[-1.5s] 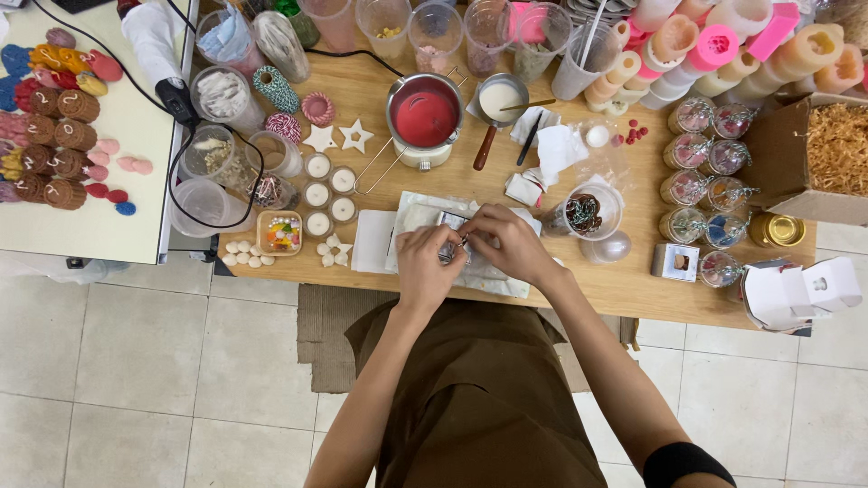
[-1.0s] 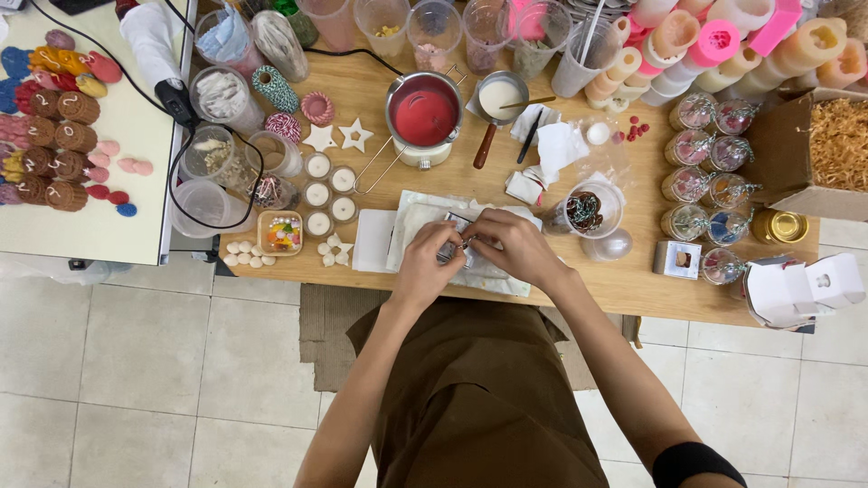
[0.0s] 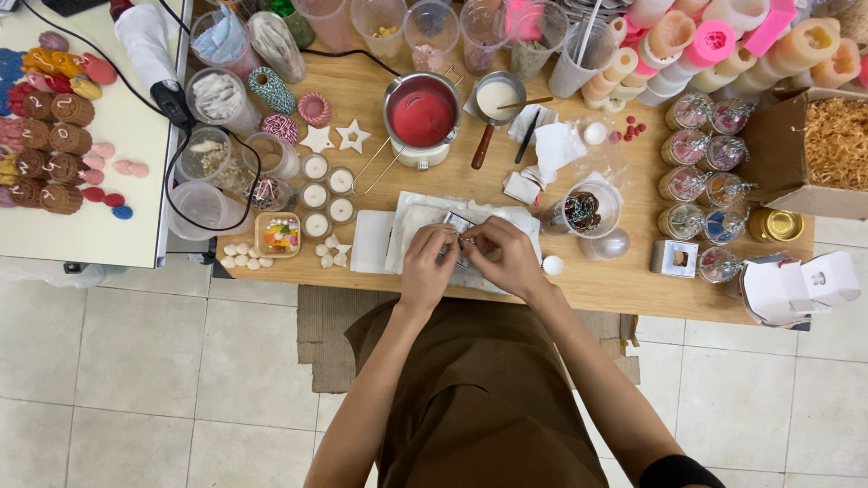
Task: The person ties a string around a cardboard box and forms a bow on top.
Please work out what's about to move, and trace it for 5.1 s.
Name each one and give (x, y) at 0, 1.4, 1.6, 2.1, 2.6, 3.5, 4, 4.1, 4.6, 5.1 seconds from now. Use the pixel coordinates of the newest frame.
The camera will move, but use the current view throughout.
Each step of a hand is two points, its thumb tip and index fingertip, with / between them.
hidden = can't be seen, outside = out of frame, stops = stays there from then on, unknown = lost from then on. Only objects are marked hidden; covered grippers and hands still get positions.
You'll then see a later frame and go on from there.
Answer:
left hand: (455, 243)/(451, 243) (457, 245)/(450, 247) (457, 246)/(452, 246) (458, 247)/(453, 246) (460, 251)/(456, 248) (446, 253)/(435, 242) (443, 249)/(432, 234) (456, 247)/(442, 231) (487, 279)/(482, 265) (463, 249)/(439, 231)
right hand: (468, 245)/(468, 237) (469, 241)/(468, 232) (469, 228)/(466, 216) (472, 236)/(471, 228) (477, 222)/(479, 215) (480, 232)/(484, 227) (490, 239)/(489, 223) (488, 243)/(489, 224) (485, 267)/(482, 254) (496, 253)/(494, 247)

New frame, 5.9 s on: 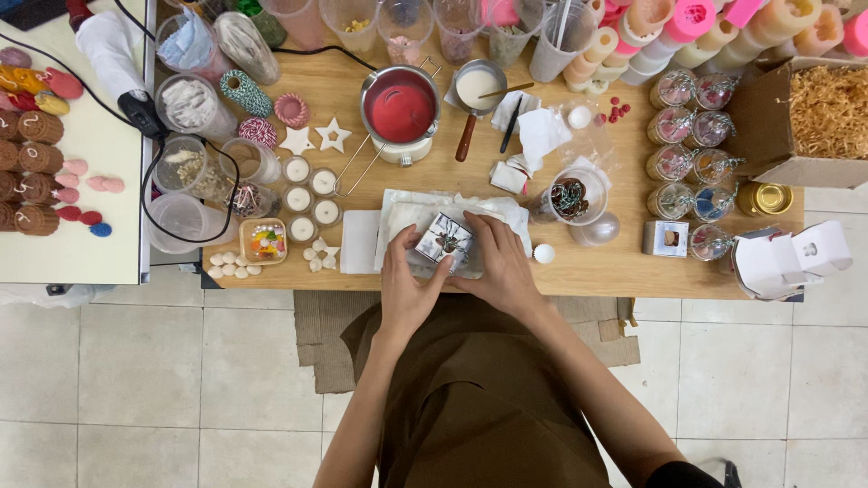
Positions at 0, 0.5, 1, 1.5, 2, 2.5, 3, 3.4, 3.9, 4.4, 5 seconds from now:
small white gift box with twine bow: (445, 241) (447, 239) (497, 243) (688, 282) (676, 276) (677, 272) (673, 265) (673, 265) (673, 265) (673, 265) (660, 262)
small white gift box with window: (666, 239) (666, 239) (666, 239) (666, 239) (666, 239) (666, 239) (668, 240) (677, 236) (600, 256) (501, 241) (486, 246)
left hand: (450, 261)/(413, 227) (435, 249)/(419, 227) (435, 247)/(409, 221) (491, 254)/(469, 212) (524, 266)/(509, 223) (540, 265)/(526, 223) (543, 271)/(527, 232) (554, 273)/(543, 233) (593, 250)/(575, 208) (467, 223)/(483, 191) (460, 225)/(476, 202)
right hand: (448, 276)/(468, 211) (446, 271)/(468, 216) (501, 275)/(530, 226) (671, 292)/(719, 288) (655, 282)/(697, 286) (649, 267)/(714, 274) (656, 250)/(705, 262) (667, 246)/(716, 256) (590, 285)/(665, 267) (535, 278)/(597, 237) (640, 270)/(688, 268)

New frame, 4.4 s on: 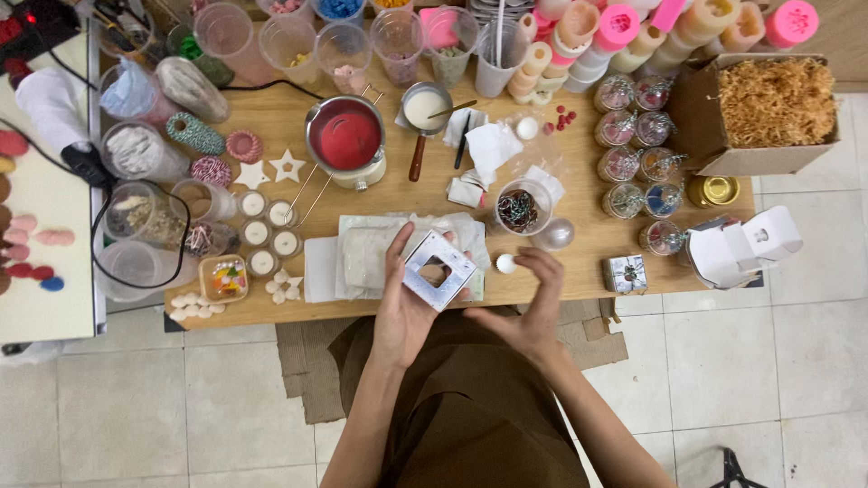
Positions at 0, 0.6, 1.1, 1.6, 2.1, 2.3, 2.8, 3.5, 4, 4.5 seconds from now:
small white gift box with twine bow: (625, 274) (614, 270) (623, 246) (629, 241) (619, 256) stops
small white gift box with window: (437, 271) (422, 279) (476, 292) (489, 298) (434, 264) (400, 273) (395, 279) (394, 290) stops
green and white twine: hidden hidden hidden hidden hidden hidden hidden (567, 193) (552, 162) (586, 174)
left hand: (395, 260)/(412, 225) (394, 260)/(412, 234) (455, 267)/(473, 248) (465, 272)/(483, 255) (449, 282)/(420, 242) (423, 296)/(388, 248) (411, 303)/(359, 252) (554, 209)/(553, 217) (374, 208)/(374, 238) (292, 241)/(297, 259)
right hand: (478, 303)/(529, 259) (596, 279)/(641, 273) (605, 255)/(646, 256) (608, 248)/(657, 254) (583, 265)/(613, 260) (547, 231)/(552, 225) (516, 213)/(521, 211) (609, 170)/(588, 184) (754, 116)/(742, 137) outside/(863, 130)

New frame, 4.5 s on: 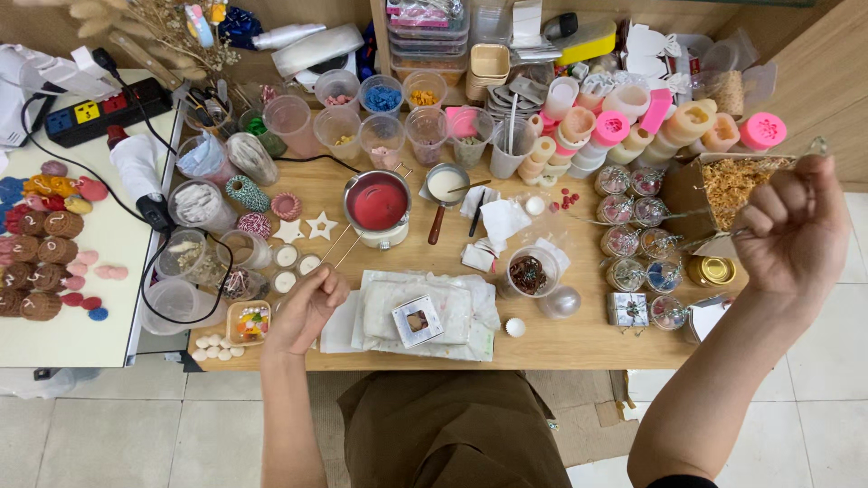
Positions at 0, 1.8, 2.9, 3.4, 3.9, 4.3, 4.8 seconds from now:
green and white twine: (583, 214) (581, 240) (549, 234) (551, 239) (461, 302) (444, 314) (457, 314)
left hand: (327, 269)/(330, 286) (385, 304)/(389, 321) (478, 295)/(496, 307) (479, 298)/(486, 313) (321, 349)/(321, 370) (332, 362)/(334, 379) (382, 363)/(389, 380)
right hand: (819, 162)/(804, 182) (815, 172)/(821, 202) (642, 113)/(647, 122) (660, 111)/(662, 128) (582, 232)/(583, 246) (525, 244)/(523, 252) (513, 268)/(520, 269)

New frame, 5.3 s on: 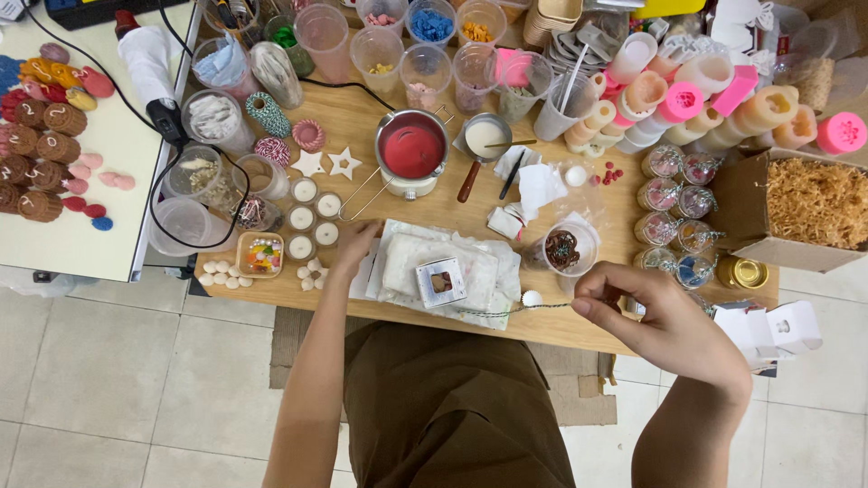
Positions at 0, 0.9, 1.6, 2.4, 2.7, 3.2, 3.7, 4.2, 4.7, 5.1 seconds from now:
small white gift box with window: (441, 282) (441, 282) (441, 282) (441, 282) (441, 282) (443, 282) (448, 293) (445, 293) (460, 300) (445, 244)
green and white twine: (488, 313) (494, 295) (480, 303) (445, 293) (441, 284) (444, 283) (462, 288) (461, 289) (470, 286) (450, 268)
left hand: (377, 222)/(381, 225) (418, 190)/(411, 192) (385, 216)/(385, 213) (398, 281)/(390, 269) (401, 282)/(390, 270) (439, 269)/(426, 246) (445, 297)/(446, 285) (444, 302)/(451, 285) (457, 310)/(464, 287) (451, 253)/(438, 239)
right hand: (580, 309)/(584, 307) (571, 286)/(576, 285) (556, 305)/(558, 305) (477, 280)/(473, 273) (467, 282)/(472, 261) (456, 308)/(446, 258) (472, 319)/(449, 264) (486, 303)/(474, 279) (491, 273)/(483, 260) (455, 299)/(457, 288)

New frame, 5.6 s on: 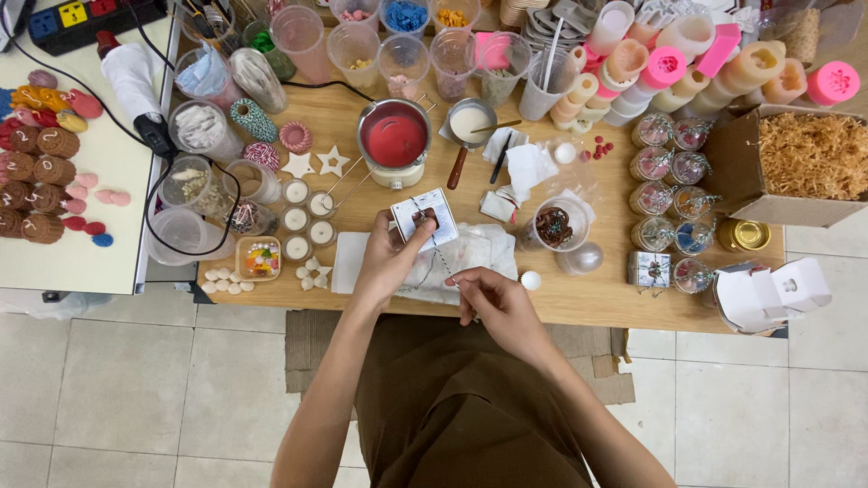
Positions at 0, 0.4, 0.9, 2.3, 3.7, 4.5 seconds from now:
small white gift box with window: (425, 221) (423, 222) (439, 235) (434, 264) (445, 272) (442, 270)
green and white twine: (437, 251) (432, 253) (441, 252) (435, 277) (445, 275) (441, 273)
left hand: (428, 223)/(412, 213) (427, 227)/(424, 216) (441, 238)/(442, 222) (438, 266)/(437, 254) (429, 279)/(439, 278) (417, 256)/(427, 254)
right hand: (464, 283)/(451, 285) (457, 299)/(447, 299) (441, 282)/(429, 257) (454, 251)/(445, 265) (461, 265)/(459, 266) (456, 267)/(465, 267)

